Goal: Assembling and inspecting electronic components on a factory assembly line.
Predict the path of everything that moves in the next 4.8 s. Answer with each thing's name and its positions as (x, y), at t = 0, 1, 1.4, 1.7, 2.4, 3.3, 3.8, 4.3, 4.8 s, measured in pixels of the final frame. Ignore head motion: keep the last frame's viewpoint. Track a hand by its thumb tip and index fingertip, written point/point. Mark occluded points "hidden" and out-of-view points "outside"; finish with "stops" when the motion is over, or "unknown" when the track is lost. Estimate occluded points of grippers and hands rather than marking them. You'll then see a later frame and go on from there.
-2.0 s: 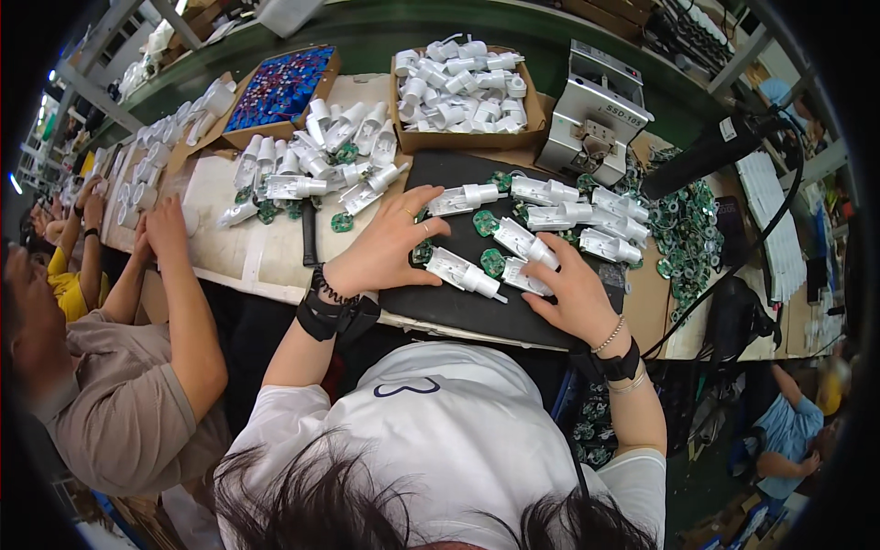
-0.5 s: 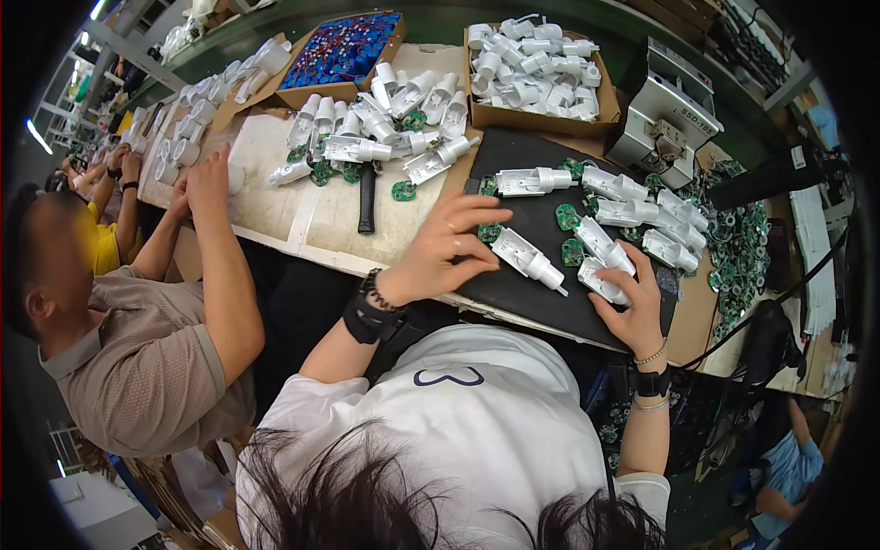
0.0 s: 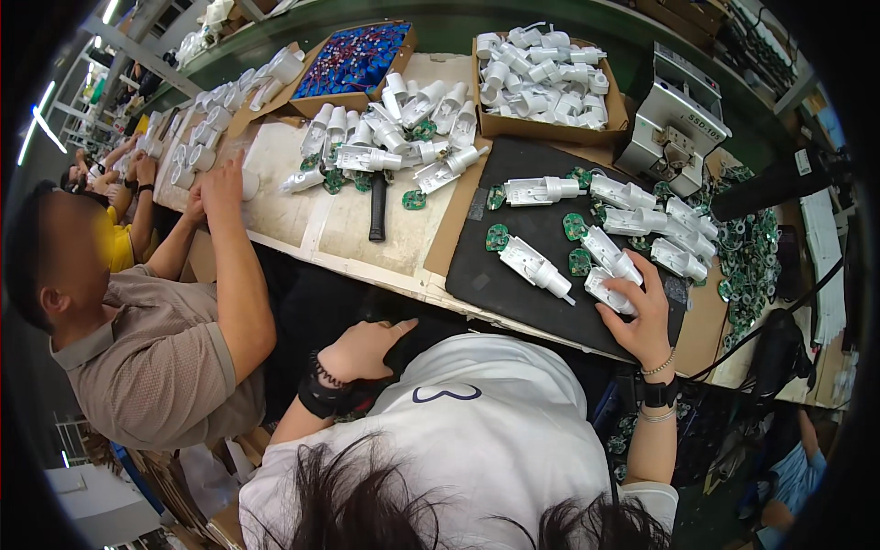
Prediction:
pair of white housings with green boards: (536, 230) (549, 221) (548, 212) (485, 168) (413, 97) hidden hidden hidden hidden
pair of white housings with green boards: (609, 271) (609, 272) (609, 272) (614, 272) (444, 127) hidden hidden hidden hidden
pair of white housings with green boards: (627, 206) (627, 206) (627, 206) (627, 206) (627, 206) (641, 211) (635, 209) (634, 207) (599, 156)
bunch of white housings with green boards: (685, 238) (685, 238) (685, 238) (685, 238) (685, 238) (681, 237) (677, 242) (671, 241) (667, 239)
left hand: (390, 363)/(403, 336) (521, 234)/(537, 218) (515, 213)/(530, 201) (455, 187)/(464, 167) (402, 113)/(397, 96) (613, 239)/(624, 211) (607, 230)/(618, 217) (614, 217)/(628, 214) (563, 181)/(581, 167)

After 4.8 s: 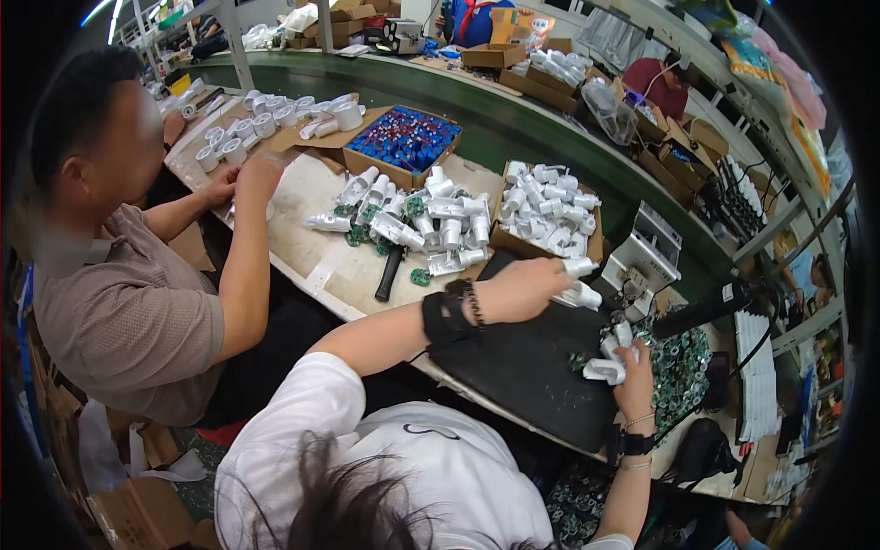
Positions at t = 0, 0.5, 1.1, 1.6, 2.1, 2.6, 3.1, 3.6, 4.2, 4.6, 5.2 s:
pair of white housings with green boards: (576, 282) (419, 175) (414, 185) hidden hidden hidden hidden hidden hidden hidden hidden
bunch of white housings with green boards: (612, 355) (573, 319) (468, 195) (453, 201) (450, 197) (460, 197) stops
left hand: (545, 295)/(561, 288) (402, 202)/(407, 192) (410, 211)/(406, 199) (418, 215)/(410, 194) (422, 216)/(414, 187) (449, 239)/(444, 204) (525, 340)/(543, 311) (582, 523)/(595, 512) (574, 530)/(579, 517) (544, 528)/(560, 518) (560, 507)/(575, 503)
right hand: (625, 378)/(621, 354) (586, 341)/(582, 316) (487, 212)/(480, 188) (479, 220)/(469, 196) (465, 218)/(474, 200) (563, 372)/(562, 328) (683, 467)/(694, 431) (554, 359)/(529, 330) (505, 359)/(469, 331) (502, 374)/(468, 336) (521, 361)/(486, 312)

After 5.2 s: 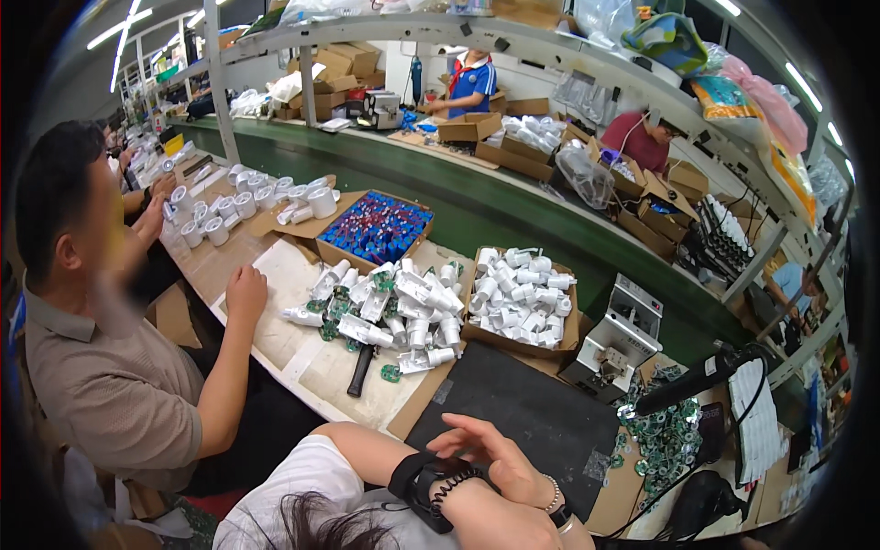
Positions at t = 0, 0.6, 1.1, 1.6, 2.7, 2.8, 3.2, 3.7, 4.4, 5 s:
left hand: outside outside outside outside (538, 458)/(504, 447) (538, 449)/(502, 441) (533, 441)/(495, 439) (532, 436)/(495, 439) (541, 437)/(504, 453) (518, 389)/(543, 390)
right hand: (480, 467)/(448, 418) (531, 457)/(473, 408) (531, 484)/(476, 412) (492, 462)/(471, 414) (553, 480)/(561, 451) (548, 478)/(552, 457) (550, 472)/(549, 466) stops

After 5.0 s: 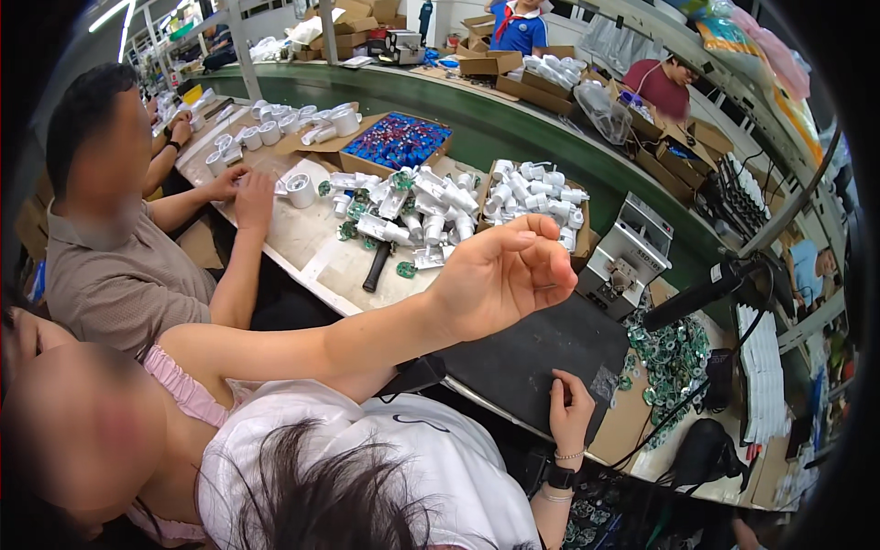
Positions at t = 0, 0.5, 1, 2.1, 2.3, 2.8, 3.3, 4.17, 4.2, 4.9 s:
black tray of white plastic shells: (762, 374) (762, 374) (762, 374) (762, 374) (758, 373) (758, 372) (760, 372) (786, 412) (786, 415) (741, 500)
left hand: (517, 229)/(540, 228) (499, 217)/(524, 225) (493, 247)/(483, 276) (504, 276)/(486, 296) (513, 285)/(496, 300) (505, 302)/(493, 311) (511, 308)/(498, 316) (570, 333)/(556, 338) (581, 337)/(568, 341) (735, 378)/(737, 418)
right hand: (559, 382)/(557, 374) (561, 383)/(558, 376) (635, 482)/(635, 473) (754, 453)/(766, 447) (758, 447)/(763, 445) (745, 442)/(749, 430) (750, 442)/(754, 431) (752, 541)/(759, 525) outside/(756, 533) unknown

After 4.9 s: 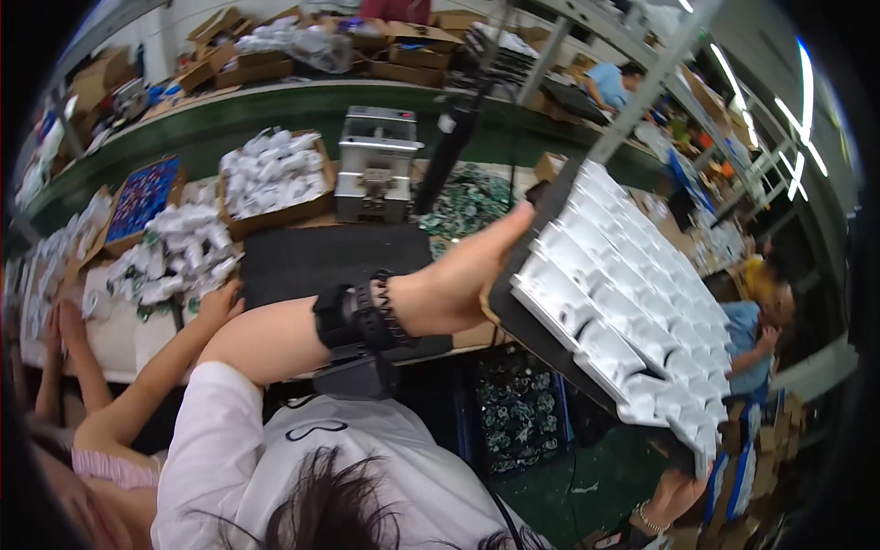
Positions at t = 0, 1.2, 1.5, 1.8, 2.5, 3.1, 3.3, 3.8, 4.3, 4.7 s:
black tray of white plastic shells: (630, 305) (402, 304) (345, 281) (300, 284) (305, 300) (343, 311) (345, 304) (350, 299) (345, 305) (340, 300)
left hand: (523, 200)/(565, 233) (238, 247)/(289, 242) (139, 272)/(163, 240) (134, 263)/(156, 241) (174, 268)/(190, 267) (219, 289)/(230, 302) (235, 293)/(239, 291) (238, 301)/(230, 314) (232, 305)/(224, 319) (223, 301)/(217, 317)
right hand: (714, 454)/(711, 429) (694, 411)/(681, 386) (606, 391)/(598, 348) (504, 411)/(490, 333) (439, 374)/(427, 340) (469, 356)/(459, 332) (472, 345)/(463, 321) (475, 341)/(471, 319) (465, 343)/(463, 320) (474, 312)/(466, 289)

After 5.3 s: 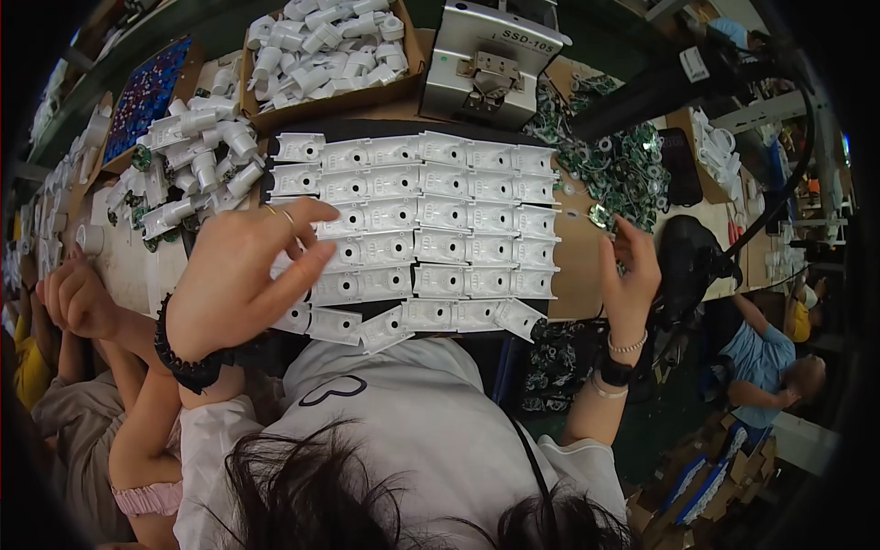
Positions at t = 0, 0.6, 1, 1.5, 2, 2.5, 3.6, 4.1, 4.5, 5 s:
small round circuit board with wire: (602, 217) (554, 352) (534, 342) (490, 360) (427, 373) (411, 357) (421, 364) (562, 301) (507, 277) (536, 308)
left hand: (316, 247)/(323, 226) (389, 353)/(392, 296) (376, 335)/(383, 290) (350, 339)/(362, 271) (366, 335)/(376, 255) (367, 319)/(379, 235) (293, 323)/(283, 215) (479, 367)/(491, 333) (509, 287)/(516, 302) (511, 324)/(501, 315)
right hand: (601, 246)/(613, 222) (543, 371)/(551, 330) (533, 362)/(530, 324) (497, 380)/(482, 345) (437, 387)/(417, 356) (423, 381)/(403, 348) (427, 386)/(411, 350) (532, 312)/(568, 285) (476, 347)/(489, 334) (544, 323)/(549, 300)

